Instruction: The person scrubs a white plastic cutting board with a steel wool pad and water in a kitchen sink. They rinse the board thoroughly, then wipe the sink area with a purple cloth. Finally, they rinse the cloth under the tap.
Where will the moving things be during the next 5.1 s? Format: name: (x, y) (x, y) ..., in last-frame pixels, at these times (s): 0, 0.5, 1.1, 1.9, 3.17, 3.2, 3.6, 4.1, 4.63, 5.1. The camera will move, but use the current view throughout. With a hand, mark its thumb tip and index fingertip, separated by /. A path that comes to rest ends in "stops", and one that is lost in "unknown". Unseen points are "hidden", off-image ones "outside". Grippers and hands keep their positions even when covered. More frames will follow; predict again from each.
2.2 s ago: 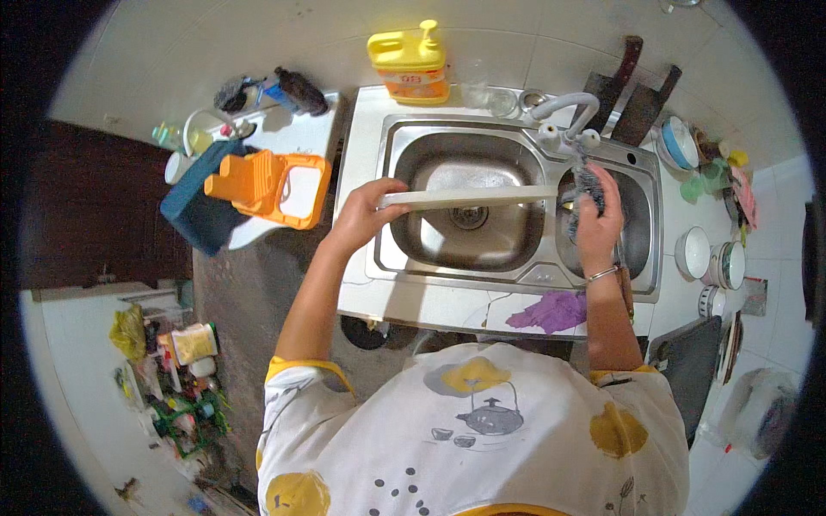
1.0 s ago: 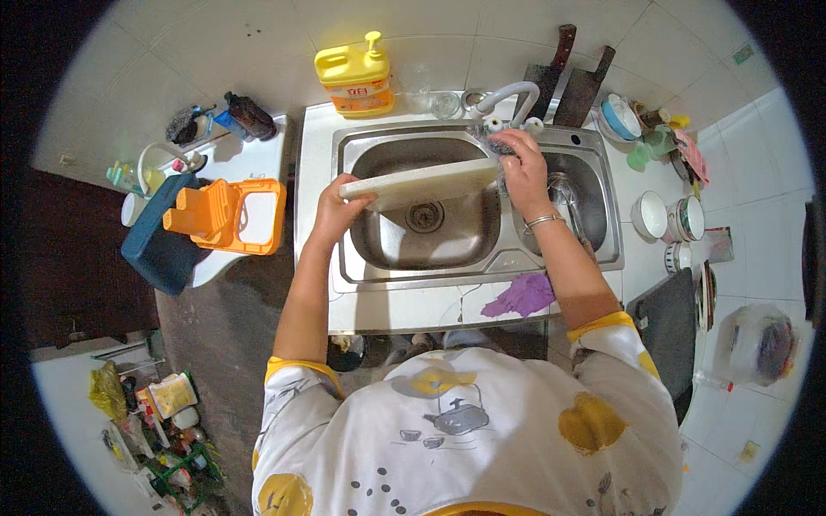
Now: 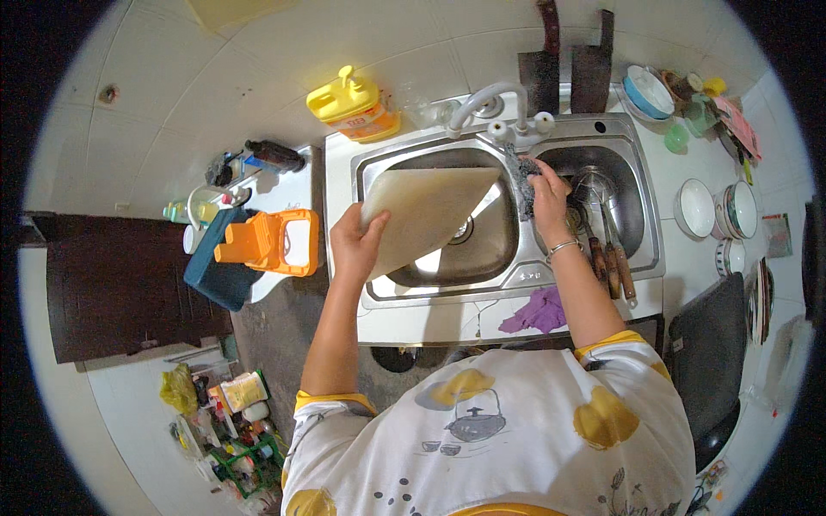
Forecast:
white plastic cutting board: (423, 213) (415, 220) (411, 216) (426, 207) (436, 230) (437, 231) (433, 188) (430, 193) (426, 203) (426, 217)
steel wool pad: (521, 178) (406, 188) (467, 161) (384, 189) (526, 186) (516, 191) (432, 218) (357, 246) (424, 184) (509, 172)
left hand: (386, 215)/(375, 216) (379, 254)/(372, 249) (374, 244)/(367, 241) (375, 224)/(364, 224) (378, 279)/(374, 273) (382, 279)/(379, 272) (421, 244)/(413, 220) (404, 244)/(397, 228) (402, 244)/(397, 230) (380, 253)/(376, 244)
right hand: (532, 177)/(522, 159) (431, 198)/(416, 190) (480, 171)/(471, 160) (404, 208)/(392, 194) (508, 193)/(509, 168) (498, 198)/(498, 171) (416, 240)/(404, 217) (383, 257)/(356, 247) (432, 196)/(417, 183) (508, 156)/(499, 145)

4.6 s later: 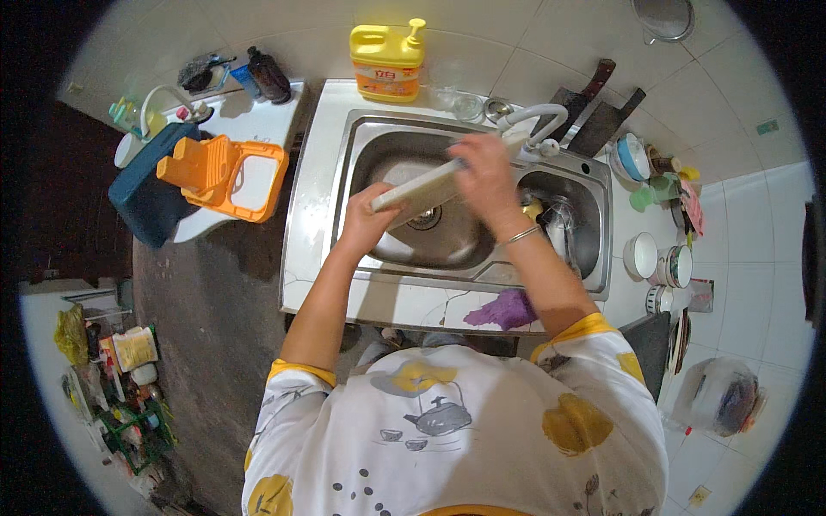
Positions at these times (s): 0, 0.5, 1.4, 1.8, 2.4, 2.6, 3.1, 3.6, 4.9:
white plastic cutting board: (443, 178) (436, 191) (443, 194) (431, 199) (433, 192) (421, 223) (395, 233) (386, 222) (390, 235)
steel wool pad: (460, 159) (520, 178) (463, 168) (473, 162) (488, 160) (498, 198) (490, 219) (507, 215) (400, 168)
left hand: (402, 211)/(401, 195) (376, 214)/(375, 202) (404, 206)/(398, 196) (392, 220)/(386, 212) (373, 221)/(368, 212) (379, 251)/(383, 238) (345, 270)/(309, 250) (356, 236)/(353, 222) (340, 244)/(338, 242)
right hand: (461, 173)/(455, 155) (526, 164)/(520, 152) (462, 183)/(463, 158) (482, 172)/(476, 162) (490, 165)/(492, 162) (494, 182)/(507, 187) (487, 195)/(507, 207) (503, 194)/(505, 200) (400, 180)/(396, 172)

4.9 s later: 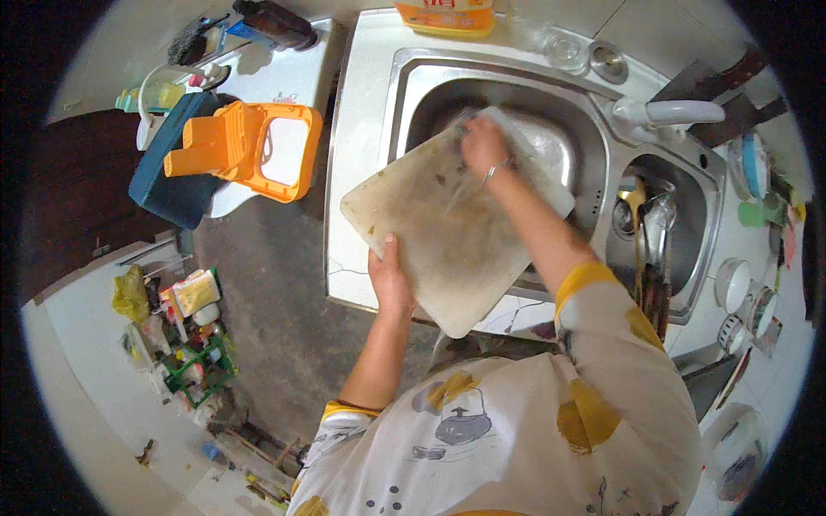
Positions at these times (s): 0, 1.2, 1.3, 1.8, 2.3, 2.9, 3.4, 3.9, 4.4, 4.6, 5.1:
steel wool pad: (470, 120) hidden hidden (466, 141) (484, 107) (447, 240) (530, 122) (476, 139) (473, 180) (471, 198) (466, 248)
white faucet knob: (626, 112) (627, 105) (617, 106) (626, 111) (626, 111) (626, 111) (626, 111) (626, 111) (615, 101) (615, 99) (620, 110)
left hand: (389, 236)/(389, 226) (421, 259)/(411, 234) (417, 267)/(410, 242) (392, 229)/(390, 212) (397, 233)/(390, 220) (397, 237)/(394, 222) (394, 224)/(397, 213) (362, 233)/(386, 218) (363, 227)/(387, 208) (365, 227)/(387, 209) (389, 235)/(355, 222)
right hand: (469, 135)/(465, 125) (611, 107)/(626, 87) (593, 102)/(603, 91) (470, 147)/(463, 143) (482, 126)/(475, 113) (466, 255)/(458, 240) (544, 116)/(534, 104) (480, 145)/(480, 133) (612, 102)/(626, 82) (603, 91)/(621, 100) (466, 276)/(464, 251)

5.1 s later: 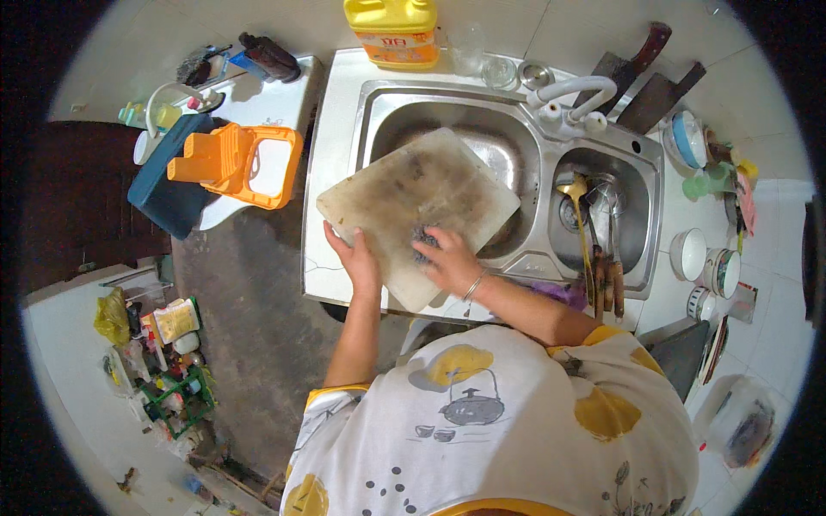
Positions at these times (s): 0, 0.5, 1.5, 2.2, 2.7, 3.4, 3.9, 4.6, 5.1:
white plastic cutting board: (418, 213) (420, 208) (421, 197) (419, 206) (407, 211) (406, 207) (403, 205) (404, 199) (402, 210)
steel wool pad: (425, 241) (472, 155) (427, 70) (382, 214) (419, 148) (341, 175) (367, 162) (411, 149) (386, 155)
left hand: (358, 228)/(330, 220) (355, 206)/(316, 191) (356, 40)/outside (352, 234)/(350, 226) (356, 231)/(347, 221) (365, 221)/(342, 204) (367, 227)/(342, 210) (366, 225)/(345, 207) (367, 221)/(348, 205)
right hand: (426, 266)/(423, 244) (472, 156)/(468, 142) (438, 71)/(427, 51) (399, 218)/(392, 212) (417, 154)/(415, 156) (344, 189)/(342, 186) (371, 168)/(372, 171) (406, 154)/(409, 156) (386, 165)/(383, 158)

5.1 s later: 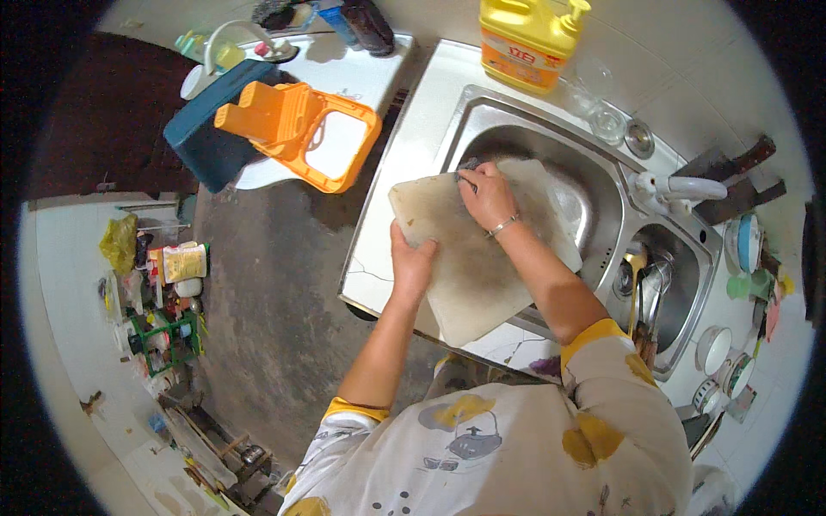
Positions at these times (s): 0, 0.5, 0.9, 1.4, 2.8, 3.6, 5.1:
steel wool pad: (467, 172) (424, 174) (450, 228) (423, 221) (422, 218) (485, 161) (567, 232)
left hand: (433, 241)/(416, 216) (438, 234)/(418, 209) (429, 255)/(407, 223) (447, 272)/(417, 232) (445, 274)/(412, 237) (447, 276)/(412, 235) (441, 280)/(407, 243)
right hand: (466, 183)/(463, 174) (422, 189)/(420, 182) (447, 239)/(446, 230) (422, 232)/(425, 231) (422, 231)/(422, 227) (466, 168)/(468, 171) (561, 235)/(564, 231)

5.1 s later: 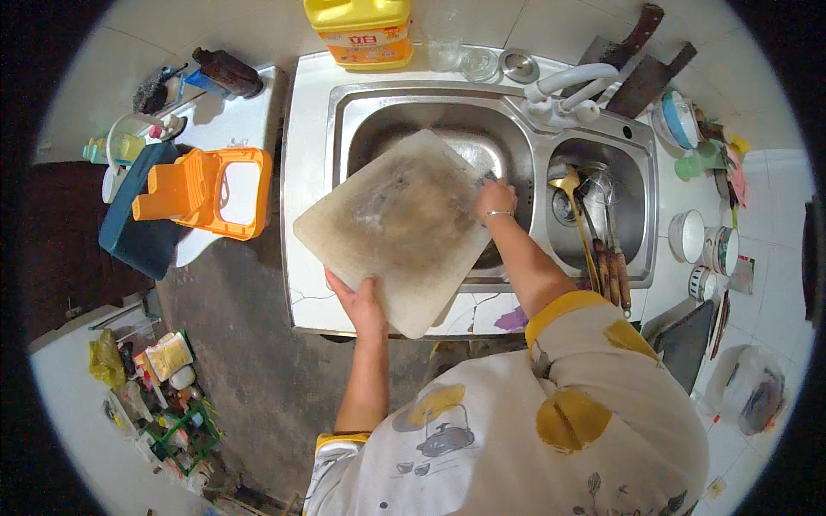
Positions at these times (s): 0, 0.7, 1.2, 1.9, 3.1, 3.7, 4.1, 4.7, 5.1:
steel wool pad: (488, 184) (486, 227) (413, 264) (501, 198) (454, 257) (335, 240) (341, 263) (464, 245) (463, 214)
left hand: (372, 277)/(330, 256) (370, 272)/(332, 249) (364, 267)/(343, 245) (366, 263)/(347, 243) (362, 255)/(353, 237) (349, 269)/(381, 243) (349, 272)/(382, 245) (352, 271)/(386, 242) (350, 255)/(365, 241)
right hand: (483, 190)/(486, 184) (483, 234)/(487, 230) (425, 273)/(432, 271) (476, 214)/(485, 214) (456, 272)/(455, 264) (357, 253)/(346, 244) (362, 268)/(350, 261) (472, 273)/(461, 258) (454, 237)/(452, 232)

